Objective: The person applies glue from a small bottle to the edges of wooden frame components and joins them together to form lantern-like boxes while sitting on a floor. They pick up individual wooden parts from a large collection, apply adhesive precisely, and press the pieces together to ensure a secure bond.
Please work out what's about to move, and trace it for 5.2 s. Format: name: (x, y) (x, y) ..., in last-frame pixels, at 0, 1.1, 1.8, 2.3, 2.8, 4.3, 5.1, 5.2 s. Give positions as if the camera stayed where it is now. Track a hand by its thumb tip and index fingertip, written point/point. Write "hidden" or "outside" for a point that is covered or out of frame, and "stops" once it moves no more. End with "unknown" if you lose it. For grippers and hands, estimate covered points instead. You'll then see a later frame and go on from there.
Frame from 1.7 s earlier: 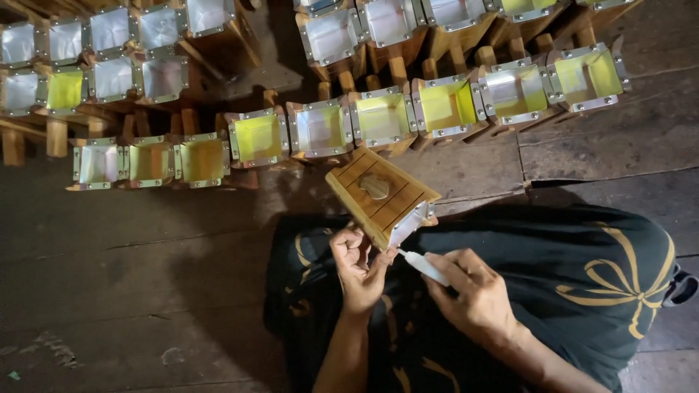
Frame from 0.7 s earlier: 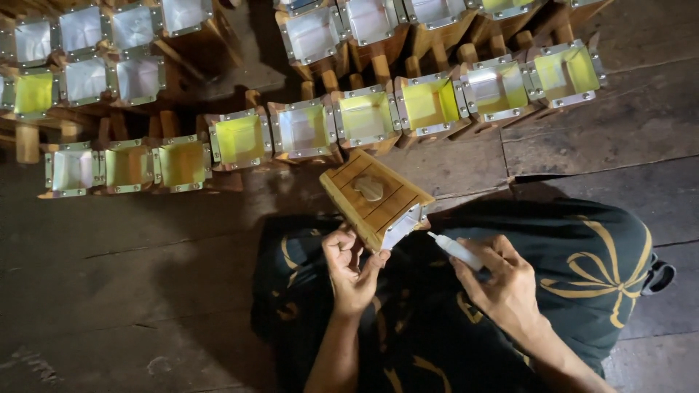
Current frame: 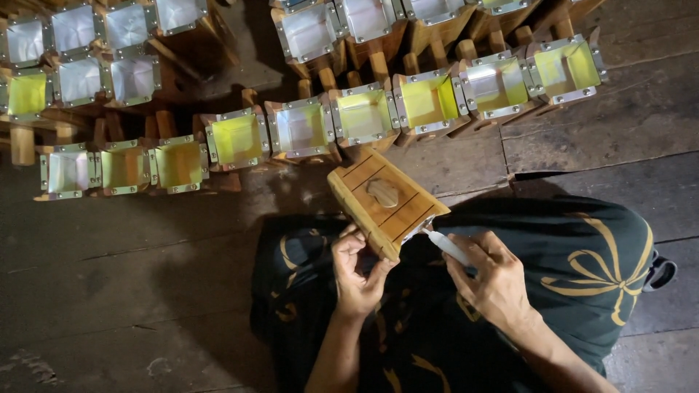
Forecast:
small white glue bottle: (450, 248) (457, 249) (441, 256) (439, 251) (438, 249) (454, 215) stops
wooden lantern box with metal rim: (387, 203) (383, 206) (373, 218) (376, 216) (378, 218) (389, 211) stops
left hand: (390, 261)/(362, 245) (398, 257)/(365, 249) (401, 236)/(370, 210) (410, 234)/(379, 202) (413, 234)/(384, 204) (417, 217)/(399, 189) (412, 201)/(391, 187) (411, 199)/(390, 187)
right hand: (449, 256)/(452, 236) (455, 257)/(459, 240) (443, 262)/(444, 245) (439, 252)/(440, 244) (438, 250)/(437, 243) (458, 219)/(456, 209) stops

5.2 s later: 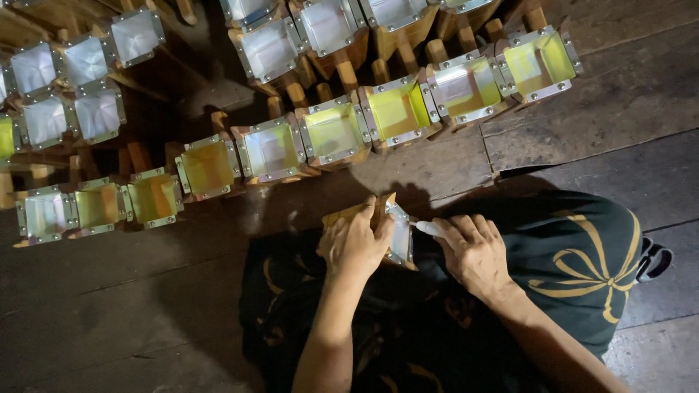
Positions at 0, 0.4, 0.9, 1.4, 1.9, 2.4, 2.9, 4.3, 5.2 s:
small white glue bottle: (431, 229) (431, 228) (457, 212) (452, 212) (431, 207) (429, 206) (431, 207) (428, 199) (418, 198)
wooden lantern box with metal rim: (374, 231) (372, 231) (386, 233) (404, 243) (413, 242) (414, 242) (412, 242) (402, 232) (404, 232)
left hand: (389, 215)/(371, 201) (391, 217)/(373, 202) (370, 208)/(361, 200) (392, 214)/(389, 211) (399, 208)/(399, 209) (405, 210)/(404, 213) (402, 212)/(403, 212) (384, 203)/(390, 207) (385, 204)/(392, 213)
right hand: (437, 229)/(434, 223) (438, 228)/(436, 222) (462, 219)/(466, 210) (445, 211)/(445, 214) (449, 204)/(439, 205) (445, 207)/(434, 207) (449, 207)/(440, 207) (443, 195)/(436, 198) (417, 201)/(420, 198)

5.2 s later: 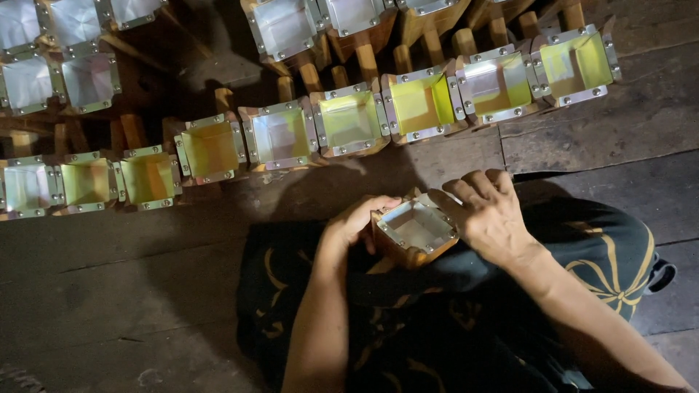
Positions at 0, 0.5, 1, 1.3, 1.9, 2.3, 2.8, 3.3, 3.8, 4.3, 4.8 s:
small white glue bottle: (439, 200) (450, 199) (530, 196) (491, 259) (382, 303) (376, 295) (375, 288) (376, 287) (376, 288) (373, 298) (369, 299)
wooden lantern box with metal rim: (414, 231) (417, 233) (402, 248) (325, 227) (308, 225) (318, 222) (327, 221) (317, 217) (315, 212) (340, 223) (343, 226)
left hand: (397, 201)/(402, 209) (399, 202)/(403, 208) (362, 248)/(336, 204) (338, 296)/(282, 261) (316, 297)/(271, 263) (326, 291)/(276, 264) (346, 286)/(292, 277) (350, 281)/(294, 273) (339, 277)/(301, 275) (322, 292)/(288, 256) (328, 293)/(291, 256)
right hand: (437, 203)/(441, 201) (459, 204)/(461, 195) (529, 211)/(542, 193) (492, 278)/(503, 258) (386, 313)/(383, 292) (396, 305)/(377, 285) (409, 298)/(380, 280) (408, 296)/(380, 283) (407, 298)/(378, 284) (400, 306)/(377, 288) (392, 310)/(374, 292)

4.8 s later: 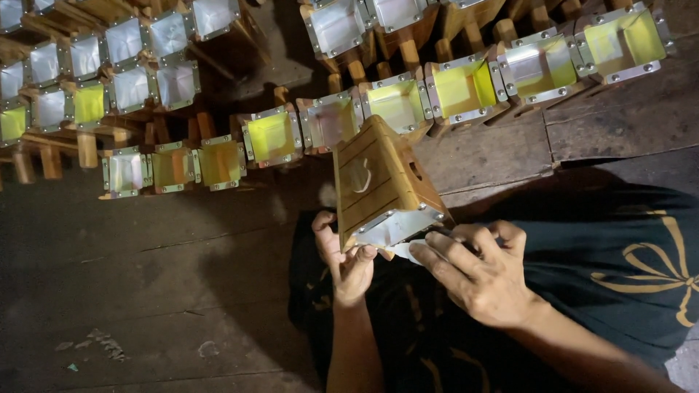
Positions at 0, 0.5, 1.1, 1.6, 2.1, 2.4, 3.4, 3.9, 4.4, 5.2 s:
small white glue bottle: (408, 251) (429, 244) (454, 224) (441, 223) (455, 220) (504, 181) (482, 174) stops
wooden lantern box with metal rim: (384, 190) (386, 191) (372, 195) (370, 198) (372, 199) (408, 218) (395, 214) (411, 230) (406, 243) (256, 13)
left hand: (371, 248)/(338, 219) (381, 248)/(340, 225) (412, 234)/(378, 234) (416, 236)/(383, 238) (409, 236)/(378, 241) (387, 233)/(363, 227) (375, 219)/(352, 221) (400, 228)/(373, 213) (403, 255)/(385, 219) (323, 204)/(326, 206)
right hand: (430, 262)/(414, 244) (456, 254)/(435, 236) (460, 227)/(459, 217) (445, 230)/(445, 217) (455, 230)/(463, 219) (505, 193)/(497, 179) (481, 178)/(491, 169) (430, 244)/(435, 185) (431, 241)/(416, 237) outside

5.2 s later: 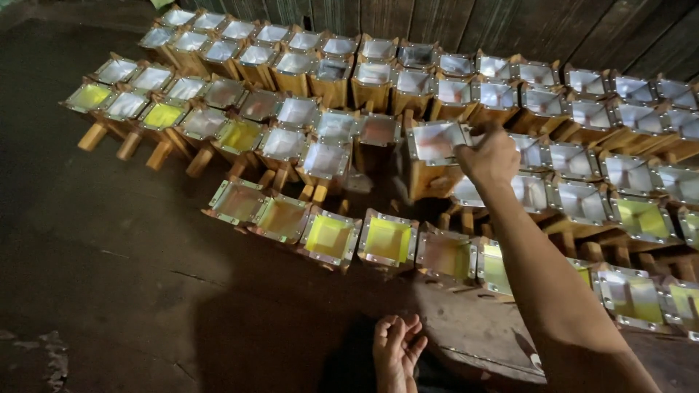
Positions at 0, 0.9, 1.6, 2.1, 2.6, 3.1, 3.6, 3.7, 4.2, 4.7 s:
wooden lantern box with metal rim: (437, 156) (422, 158) (422, 161) (421, 143) (422, 157) stops
wooden lantern box with metal rim: (377, 141) (377, 141) (377, 141) (377, 141) (378, 134) (408, 108) (501, 364) (497, 370) outside outside
left hand: (399, 319)/(396, 320) (407, 327)/(401, 323) (404, 332)/(397, 330) (408, 341)/(400, 335) (411, 336)/(405, 334) (404, 320)/(399, 318) (423, 336)/(419, 327) (445, 347)/(438, 334) outside/(448, 362) outside/(446, 383)
right hand: (459, 150)/(474, 133) (435, 148)/(449, 162) (425, 191)/(421, 191) (418, 173)/(426, 167) (394, 161)/(396, 162) (429, 136)/(425, 124) outside/(515, 389) outside outside outside

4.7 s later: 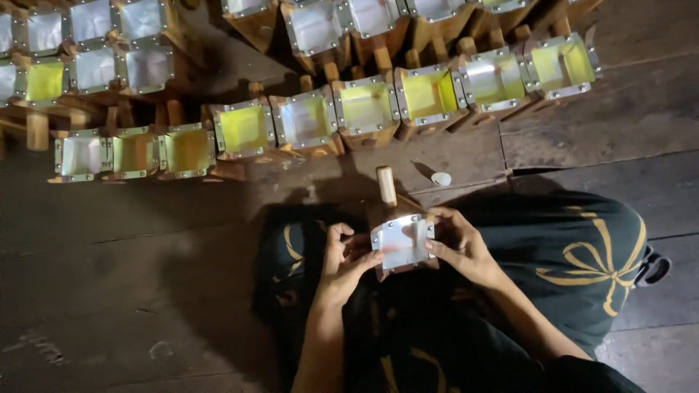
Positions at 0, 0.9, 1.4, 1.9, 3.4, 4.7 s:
small white glue bottle: (441, 179) (441, 179) (450, 177) (446, 242) (421, 263) (462, 246)
wooden lantern box with metal rim: (401, 239) (400, 239) (388, 222) (393, 210) (390, 197) (397, 201)
left hand: (382, 254)/(355, 231) (387, 248)/(365, 220) (383, 243)/(353, 225) (388, 240)/(358, 224) (399, 247)/(367, 239) (400, 257)/(367, 250)
right hand: (424, 243)/(428, 211) (433, 230)/(439, 205) (440, 185)/(453, 182) (437, 259)/(456, 243) (420, 270)/(422, 251) (459, 253)/(463, 239)

